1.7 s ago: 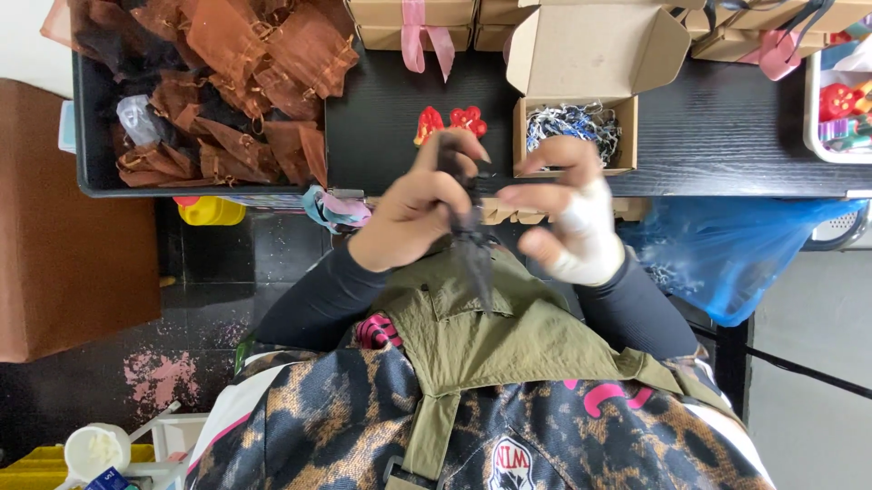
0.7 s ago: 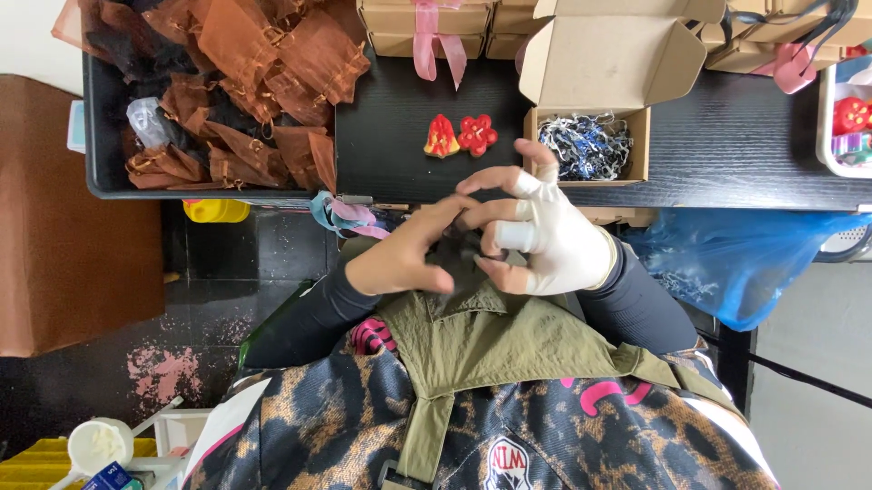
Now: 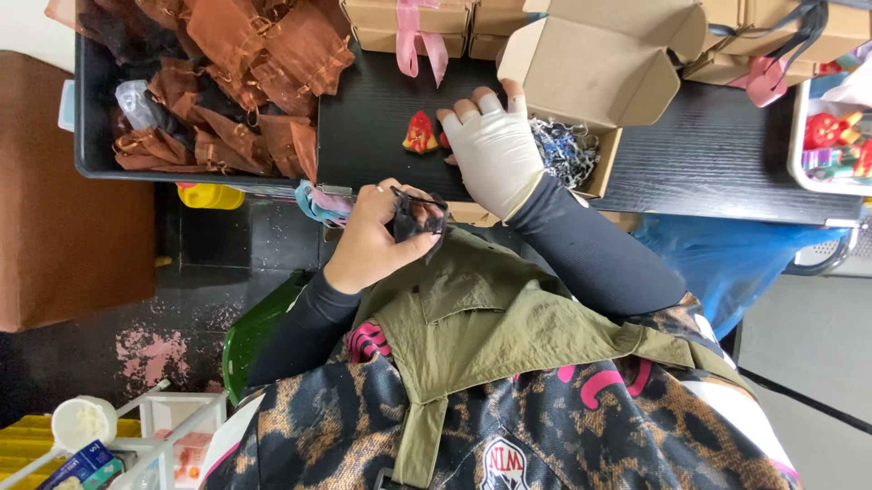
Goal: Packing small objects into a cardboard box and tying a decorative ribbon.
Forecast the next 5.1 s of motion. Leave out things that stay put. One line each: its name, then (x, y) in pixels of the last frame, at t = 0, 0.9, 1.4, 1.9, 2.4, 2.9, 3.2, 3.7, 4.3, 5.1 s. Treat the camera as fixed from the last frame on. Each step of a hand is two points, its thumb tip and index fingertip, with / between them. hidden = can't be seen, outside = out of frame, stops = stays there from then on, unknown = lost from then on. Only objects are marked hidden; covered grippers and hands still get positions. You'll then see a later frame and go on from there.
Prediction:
black organza drawstring pouch: (417, 218) (500, 233) (557, 241) (581, 241) (586, 262) (587, 247) (558, 239) (580, 247) (557, 225) (544, 204)
red flower-shaped ornament: (446, 140) (531, 226) (551, 232) (562, 231) (569, 262) (551, 254) (528, 246) (538, 248) (523, 231) (510, 218)
left hand: (436, 239)/(432, 216) (491, 264)/(493, 223) (535, 270)/(539, 208) (555, 272)/(566, 202) (549, 299)/(584, 220) (544, 234)/(546, 237) (536, 204)/(534, 209) (511, 177)/(544, 193) (501, 163)/(524, 171) (450, 139)/(469, 165)
right hand: (454, 157)/(442, 107) (525, 270)/(510, 195) (546, 285)/(560, 233) (569, 259)/(588, 232) (561, 271)/(583, 258) (572, 244)/(597, 233) (555, 234)/(572, 219) (604, 276)/(647, 265) (577, 235)/(581, 223) (619, 250)/(628, 251)

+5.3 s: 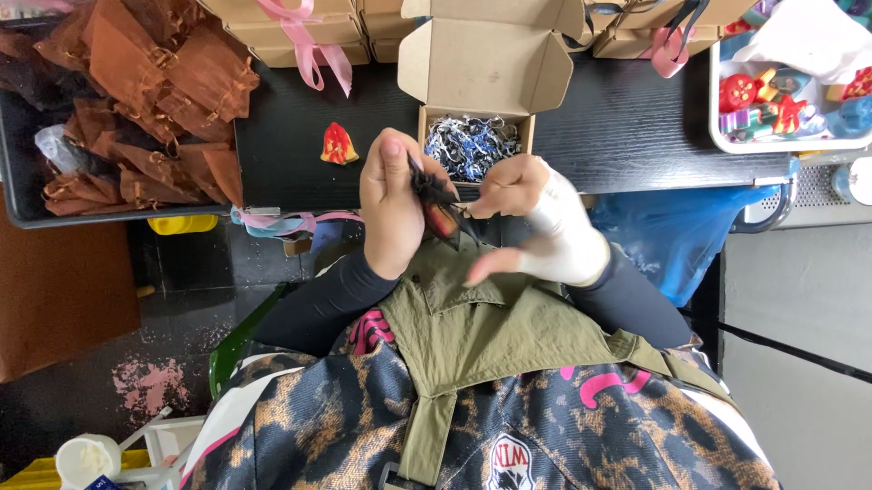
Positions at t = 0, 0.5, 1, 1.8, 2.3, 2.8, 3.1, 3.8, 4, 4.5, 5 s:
black organza drawstring pouch: (436, 204) (447, 198) (507, 126) (497, 149) (492, 143) stops
red flower-shaped ornament: (440, 218) (449, 213) (499, 144) (492, 164) (490, 156) stops
red and yellow bell-shaped ornament: (338, 144) (338, 144) (338, 144) (338, 144) (338, 144) (445, 198) (495, 204) (495, 241) (473, 247) (474, 237) (488, 257)
black organza drawstring pouch: hidden hidden hidden hidden hidden hidden (440, 210) (421, 173) (423, 182) (449, 195) (447, 225)
left hand: (386, 143)/(415, 165) (408, 145)/(431, 170) (435, 151)/(424, 153) (393, 163)/(357, 132) (358, 156)/(320, 121) (452, 220)/(444, 159) (479, 236)/(458, 139) (413, 139)/(400, 162) (410, 133)/(402, 165) (413, 145)/(422, 177) (463, 285)/(471, 179)
right hand: (476, 278)/(484, 210) (459, 228)/(479, 175) (508, 133)/(526, 85) (502, 150)/(530, 113) (544, 157)/(550, 152) (485, 206)/(486, 148) (500, 225)/(486, 184) (494, 270)/(483, 225) (469, 273)/(471, 223) (470, 268)/(475, 218) (491, 290)/(488, 237)

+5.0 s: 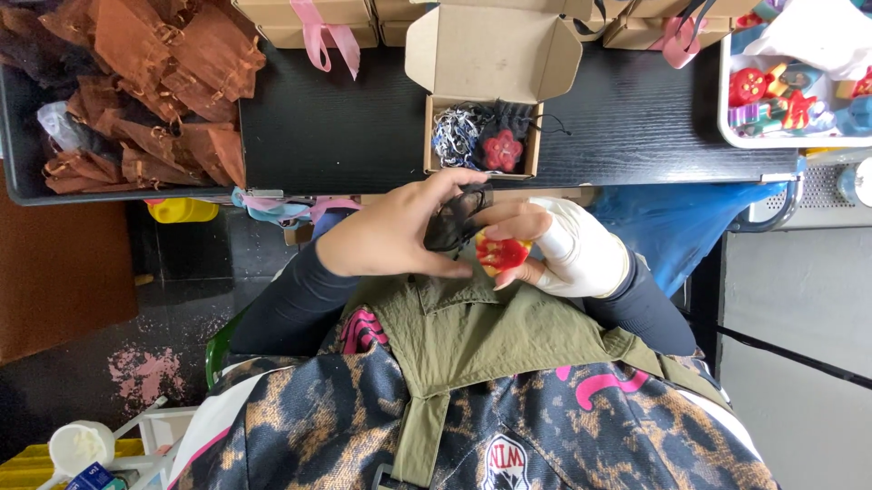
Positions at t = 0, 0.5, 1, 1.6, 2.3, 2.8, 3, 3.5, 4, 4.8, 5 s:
red and yellow bell-shaped ornament: (501, 253) (521, 200) (516, 211) (503, 214) (473, 212) (452, 226) (432, 213) (429, 209) (461, 160) (464, 151) (470, 158)
black organza drawstring pouch: (454, 220) (470, 206) (475, 209) (481, 218) (468, 213) (461, 214) (444, 206) (439, 209) (467, 144) (469, 143) (476, 149)
left hand: (468, 282)/(480, 174) (468, 225)/(461, 180) (468, 233)/(471, 184) (479, 241)/(475, 196) (493, 258)/(498, 192) (454, 185)/(462, 209) (430, 162)/(461, 166) (415, 146)/(435, 125) (438, 138)/(437, 105) (450, 139)/(450, 117) (450, 149)/(449, 133)
right hand: (496, 288)/(496, 233) (515, 228)/(529, 179) (508, 249)/(519, 199) (498, 244)/(518, 198) (485, 234)/(508, 208) (488, 227)/(503, 209) (484, 224)/(508, 197) (491, 242)/(522, 217) (461, 140)/(474, 123) (473, 134)/(482, 112) (547, 131)/(562, 135)

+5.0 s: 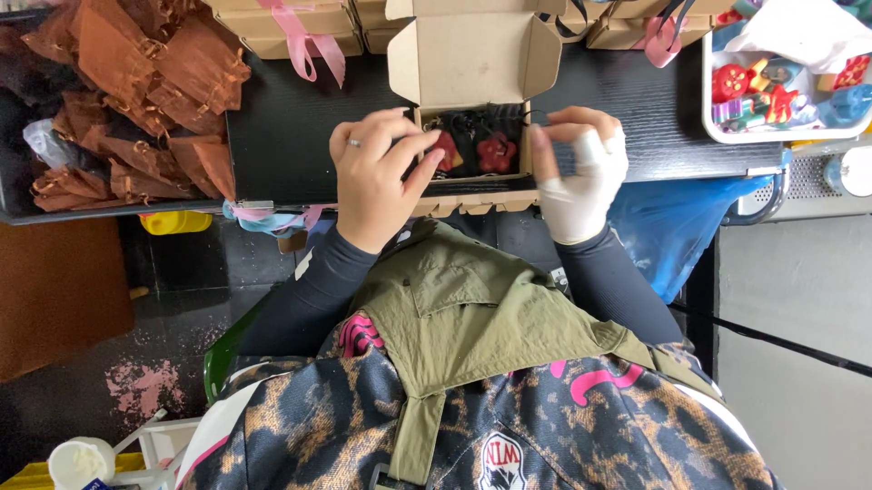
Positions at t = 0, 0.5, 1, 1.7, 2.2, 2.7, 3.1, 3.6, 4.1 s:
black organza drawstring pouch: (499, 140) (499, 140) (499, 140) (496, 162) stops
red flower-shaped ornament: (496, 152) (496, 152) (496, 152) (493, 173) stops
small cardboard box with hinged lid: (471, 143) (475, 147) (477, 144) (476, 163) (473, 161) (473, 161) (471, 161) (470, 153) (477, 170)
left hand: (436, 152)/(433, 136) (445, 185)/(433, 172) (466, 203)/(398, 100) (453, 206)/(374, 89) (453, 206)/(382, 89) (455, 211)/(382, 87) (455, 204)/(368, 83) (448, 173)/(420, 100) (453, 200)/(417, 108)
right hand: (530, 131)/(545, 134) (507, 165)/(513, 157) (497, 181)/(508, 152) (486, 185)/(506, 149) (456, 183)/(479, 123) (554, 152)/(588, 120) (549, 149)/(542, 101) (537, 179)/(527, 116) (512, 229)/(537, 122)

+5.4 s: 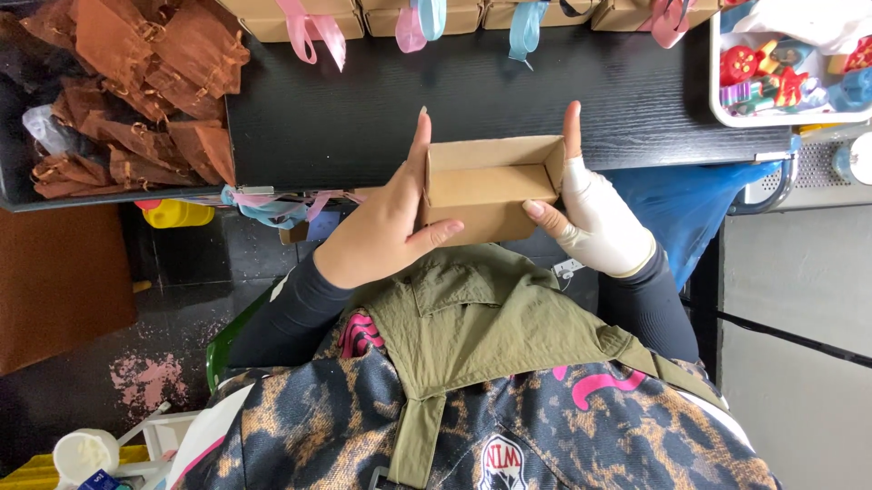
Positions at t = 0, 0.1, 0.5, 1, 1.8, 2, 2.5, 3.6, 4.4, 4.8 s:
small cardboard box with hinged lid: (490, 193) (489, 197) (486, 193) (481, 173) (469, 103) (469, 101) (469, 101) (469, 101) (473, 107) (458, 142)
pink ribbon: hidden hidden hidden hidden (289, 213) (277, 216) (261, 212) (491, 214) (394, 219) (433, 236)
left hand: (463, 234)/(420, 122) (461, 220)/(421, 115) (452, 217)/(411, 121) (439, 204)/(433, 195) (234, 211)/(221, 201) (229, 217)/(203, 195) (201, 195)/(199, 201) (343, 247)/(339, 189) (384, 229)/(409, 218) (411, 165)/(452, 164)
right hand: (524, 208)/(582, 110) (522, 219)/(582, 113) (514, 209)/(569, 110) (506, 199)/(519, 187) (461, 174)/(469, 123) (463, 168)/(465, 124) (467, 164)/(467, 123) (650, 183)/(680, 149) (487, 158)/(501, 63) (451, 204)/(521, 123)

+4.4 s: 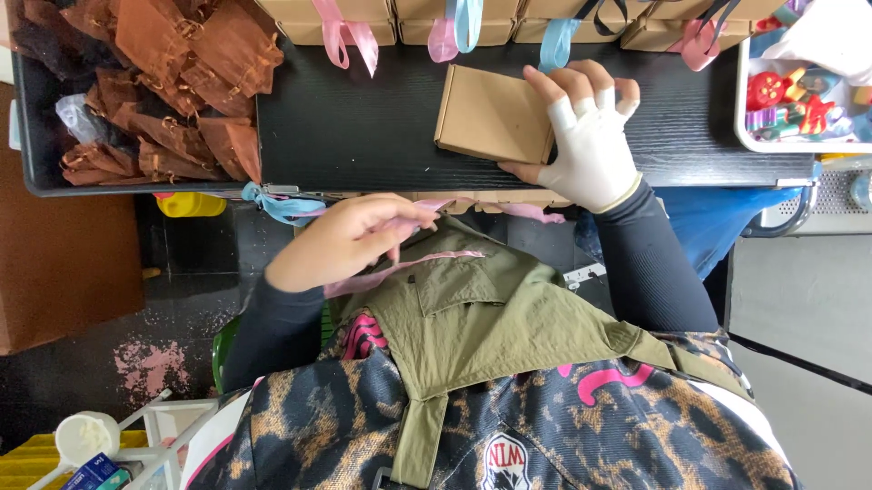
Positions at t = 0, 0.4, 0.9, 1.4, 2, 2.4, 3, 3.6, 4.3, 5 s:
small cardboard box with hinged lid: (496, 116) (483, 149) (479, 223) (470, 207) (475, 160) stops
pink ribbon: (416, 222) (453, 240) (423, 260) (550, 184) (555, 162) (551, 168) (545, 216) (551, 155) (564, 171) (573, 157)
left hand: (407, 231)/(431, 221) (437, 170)/(475, 171) (449, 199)/(474, 168) (453, 181)/(457, 150) (465, 132)/(436, 102) (416, 152)/(384, 85) (548, 263)/(588, 158) (483, 232)/(526, 115) (481, 232)/(517, 130) (486, 232)/(496, 96)
right hand: (509, 167)/(530, 74) (474, 209)/(550, 134) (541, 171)/(482, 171) (614, 160)/(606, 182) (613, 138)/(611, 164) (605, 157)/(607, 143) (507, 179)/(509, 146) (607, 118)/(588, 107) (644, 174)/(679, 92) (685, 95)/(680, 111)

